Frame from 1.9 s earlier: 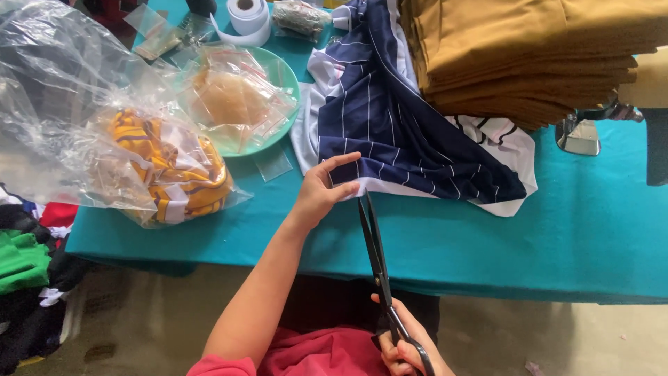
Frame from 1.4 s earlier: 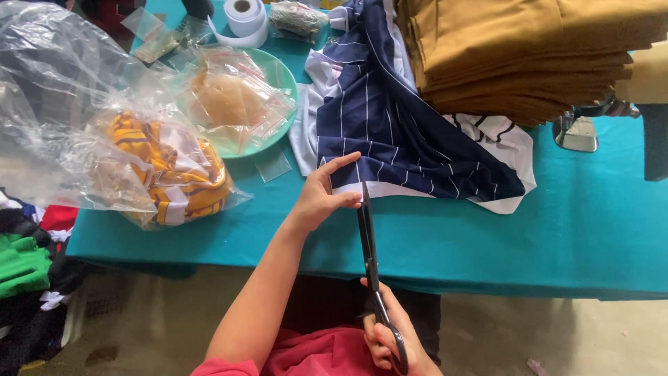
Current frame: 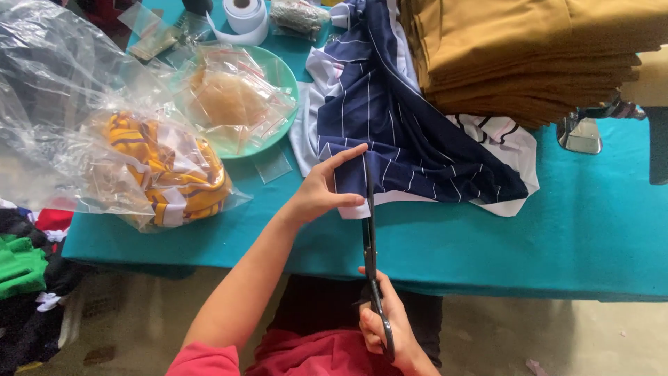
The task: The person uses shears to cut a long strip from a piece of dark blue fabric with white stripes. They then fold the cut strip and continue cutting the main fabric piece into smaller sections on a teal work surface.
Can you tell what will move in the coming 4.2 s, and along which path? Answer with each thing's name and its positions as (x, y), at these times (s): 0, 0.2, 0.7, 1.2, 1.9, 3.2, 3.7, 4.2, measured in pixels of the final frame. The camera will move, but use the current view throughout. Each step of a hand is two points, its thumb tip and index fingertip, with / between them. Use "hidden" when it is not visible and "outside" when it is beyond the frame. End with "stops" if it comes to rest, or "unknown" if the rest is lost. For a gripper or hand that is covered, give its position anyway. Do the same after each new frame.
black tailor's shears: (369, 256) (370, 252) (368, 250) (366, 254) (366, 248) (365, 250) (364, 253) (361, 244)
left hand: (365, 202)/(366, 148) (364, 206)/(365, 147) (362, 206)/(362, 148) (356, 188)/(362, 152) (359, 207)/(358, 148) (357, 205)/(356, 144) (351, 182)/(356, 150) (355, 201)/(351, 140)
right hand: (361, 309)/(359, 270) (359, 304)/(358, 264) (356, 300)/(357, 263) stops

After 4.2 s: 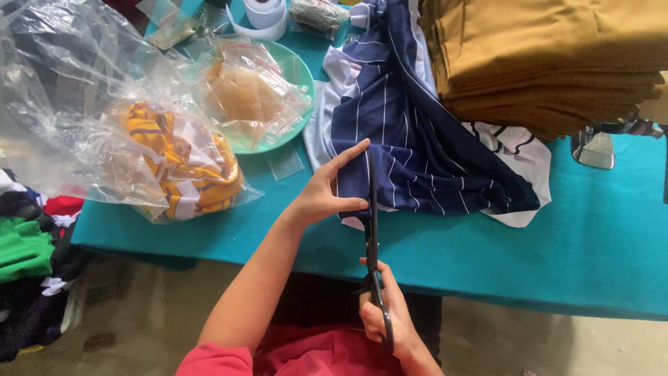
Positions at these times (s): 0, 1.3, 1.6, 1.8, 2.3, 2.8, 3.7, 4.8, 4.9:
left hand: (370, 205)/(368, 143) (365, 184)/(369, 149) (367, 201)/(366, 142) (368, 204)/(365, 141) (368, 206)/(365, 141) (360, 179)/(368, 152) (367, 204)/(359, 138) (357, 180)/(351, 134) (362, 186)/(351, 130)
right hand: (362, 303)/(359, 263) (355, 305)/(357, 268) (363, 305)/(357, 263) (362, 305)/(357, 261) (358, 298)/(358, 262) (363, 319)/(361, 261) (373, 302)/(364, 249) (378, 302)/(374, 253) (381, 302)/(372, 250)

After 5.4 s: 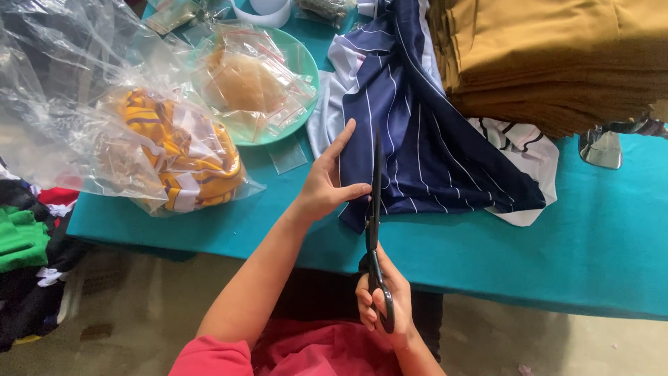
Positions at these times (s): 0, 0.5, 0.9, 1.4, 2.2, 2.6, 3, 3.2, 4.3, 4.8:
left hand: (371, 187)/(353, 124) (372, 188)/(354, 124) (371, 188)/(354, 124) (365, 175)/(354, 127) (363, 183)/(354, 125) (363, 184)/(354, 125) (363, 185)/(354, 125) (361, 182)/(354, 124) (361, 183)/(351, 123) (358, 165)/(352, 123)

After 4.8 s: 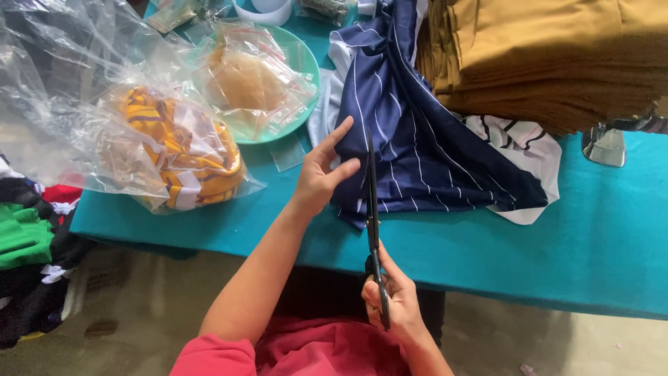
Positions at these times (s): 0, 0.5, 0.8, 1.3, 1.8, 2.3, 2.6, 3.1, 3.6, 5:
left hand: (358, 163)/(352, 121) (358, 175)/(357, 125) (360, 179)/(354, 122) (359, 179)/(353, 121) (357, 165)/(356, 126) (360, 179)/(349, 118) (362, 181)/(350, 119) (355, 160)/(353, 123) (360, 175)/(351, 119) (354, 167)/(345, 115)
right hand: (367, 283)/(376, 239) (373, 297)/(375, 248) (375, 294)/(374, 241) (369, 288)/(377, 240) (367, 300)/(376, 248) (382, 290)/(373, 236) (378, 286)/(376, 237) (375, 290)/(379, 240) stops

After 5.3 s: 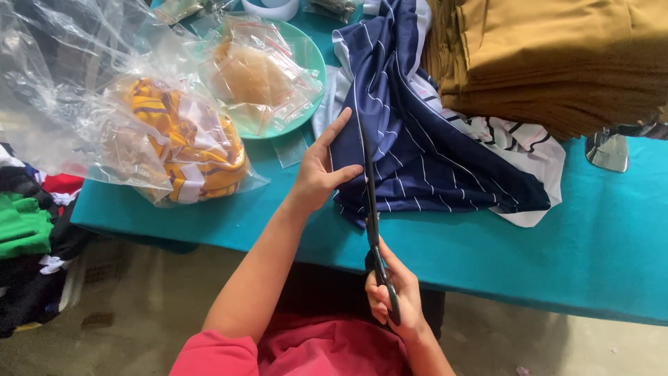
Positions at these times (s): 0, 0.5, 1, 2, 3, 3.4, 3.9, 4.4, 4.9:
left hand: (363, 168)/(350, 113) (363, 170)/(350, 112) (356, 153)/(357, 118) (360, 166)/(349, 112) (361, 169)/(350, 112) (361, 168)/(349, 112) (363, 172)/(351, 114) (362, 170)/(352, 113) (357, 162)/(348, 113)

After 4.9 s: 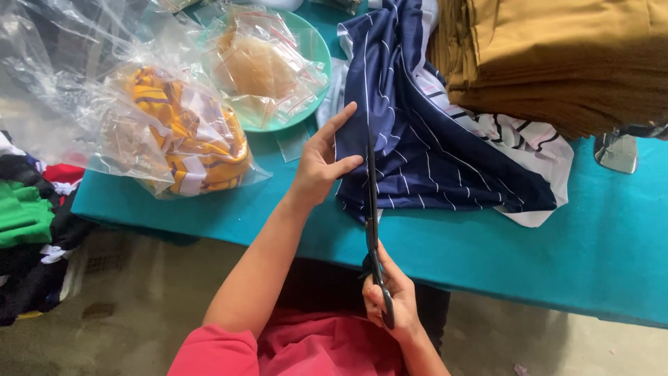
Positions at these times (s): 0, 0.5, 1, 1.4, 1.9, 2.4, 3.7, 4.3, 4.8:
black tailor's shears: (373, 225) (374, 216) (371, 215) (371, 216) (379, 216) (461, 199) (420, 208) (381, 209) (380, 200)
navy fabric with white stripes: (424, 134) (424, 133) (422, 132) (423, 131) (425, 131) (417, 126) (431, 124) (426, 121) (427, 120)
left hand: (361, 159)/(354, 108) (363, 161)/(349, 105) (365, 161)/(350, 105) (367, 163)/(352, 106) (347, 135)/(357, 106) (346, 111)/(359, 100) (366, 117)/(376, 88) (368, 141)/(374, 83) (372, 150)/(378, 86)
right hand: (364, 288)/(376, 239) (373, 282)/(375, 229) (367, 275)/(375, 227) (358, 276)/(374, 226) (376, 280)/(381, 227) (447, 265)/(475, 210) (414, 281)/(413, 227) (381, 272)/(375, 222) (373, 262)/(371, 214)

